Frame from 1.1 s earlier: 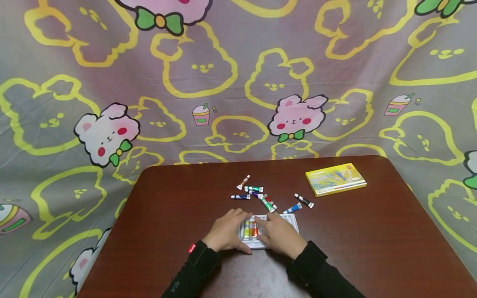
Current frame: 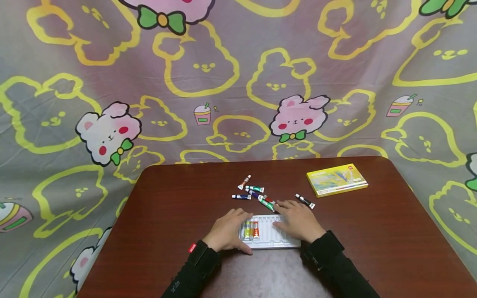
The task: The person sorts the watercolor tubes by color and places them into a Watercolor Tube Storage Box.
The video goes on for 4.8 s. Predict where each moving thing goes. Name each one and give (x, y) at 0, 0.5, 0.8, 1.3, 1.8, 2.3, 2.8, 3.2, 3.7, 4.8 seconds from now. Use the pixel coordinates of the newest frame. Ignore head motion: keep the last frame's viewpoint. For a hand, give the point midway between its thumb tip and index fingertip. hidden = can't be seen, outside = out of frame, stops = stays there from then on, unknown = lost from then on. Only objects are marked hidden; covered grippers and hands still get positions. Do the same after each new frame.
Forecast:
dark red watercolor tube: (273, 202) (282, 200) (289, 202) (296, 205) (298, 201) (300, 202) (301, 198) (304, 196) hidden (303, 189)
right hand: (262, 212) (276, 207) (284, 205) (291, 207) (292, 203) (290, 200) (291, 195) (292, 191) (288, 195) (288, 186)

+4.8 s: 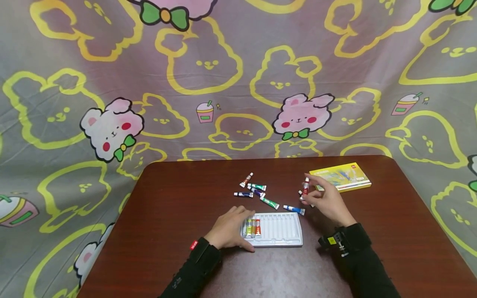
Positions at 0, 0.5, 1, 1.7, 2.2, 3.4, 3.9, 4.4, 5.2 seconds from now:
dark red watercolor tube: (306, 188) (305, 190) (294, 195) (265, 223) (264, 225) stops
right hand: (291, 184) (290, 187) (280, 193) (251, 221) (251, 220) (250, 222) (251, 223) (252, 224) (274, 224)

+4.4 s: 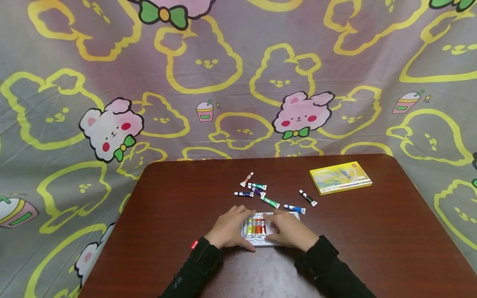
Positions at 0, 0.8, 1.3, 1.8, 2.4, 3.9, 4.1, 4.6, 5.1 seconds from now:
left hand: (246, 226) (245, 226) (246, 226) (246, 226) (242, 214) (243, 191) (245, 190) (244, 194) (242, 186)
right hand: (253, 223) (274, 223) stops

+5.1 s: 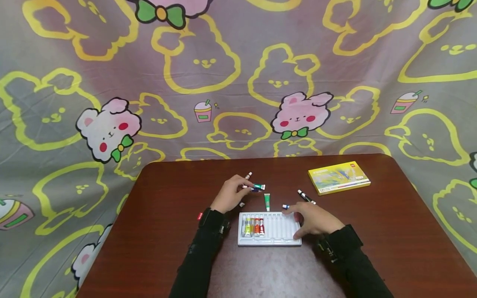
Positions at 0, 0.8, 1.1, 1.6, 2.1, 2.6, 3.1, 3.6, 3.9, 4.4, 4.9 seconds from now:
purple watercolor tube: (251, 188) (234, 181) (237, 182) (241, 194) (243, 196) (260, 212) (265, 223) stops
left hand: (241, 186) (230, 173) (232, 180) (234, 191) (236, 193) (254, 210) (260, 221) (259, 219) (258, 220) (259, 221) (251, 225)

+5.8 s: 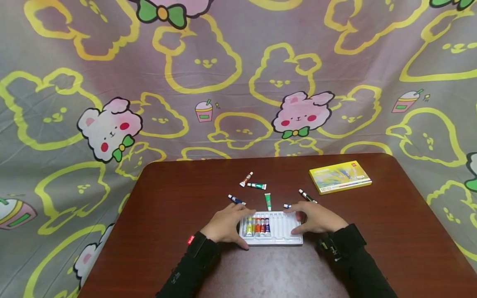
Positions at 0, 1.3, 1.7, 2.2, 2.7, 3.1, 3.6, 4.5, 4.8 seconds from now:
bright blue watercolor tube: (288, 206) (294, 208) (299, 210) (294, 197) (297, 194) (300, 195) (299, 193) (294, 193) (292, 193)
right hand: (276, 219) (282, 206) (285, 208) (281, 197) (282, 194) (284, 191) (283, 189) (280, 190) (278, 190)

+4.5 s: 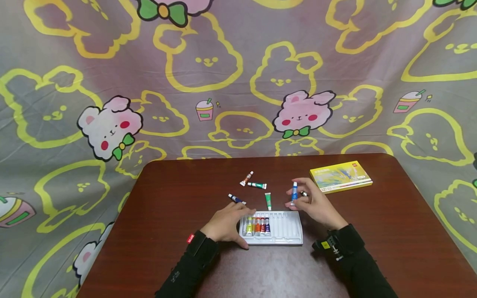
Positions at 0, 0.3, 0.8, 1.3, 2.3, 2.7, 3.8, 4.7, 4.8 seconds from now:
bright blue watercolor tube: (294, 193) (293, 193) (291, 195) (276, 210) (272, 225) stops
right hand: (280, 190) (278, 190) (278, 191) (263, 207) (259, 221) (259, 221) (275, 221) stops

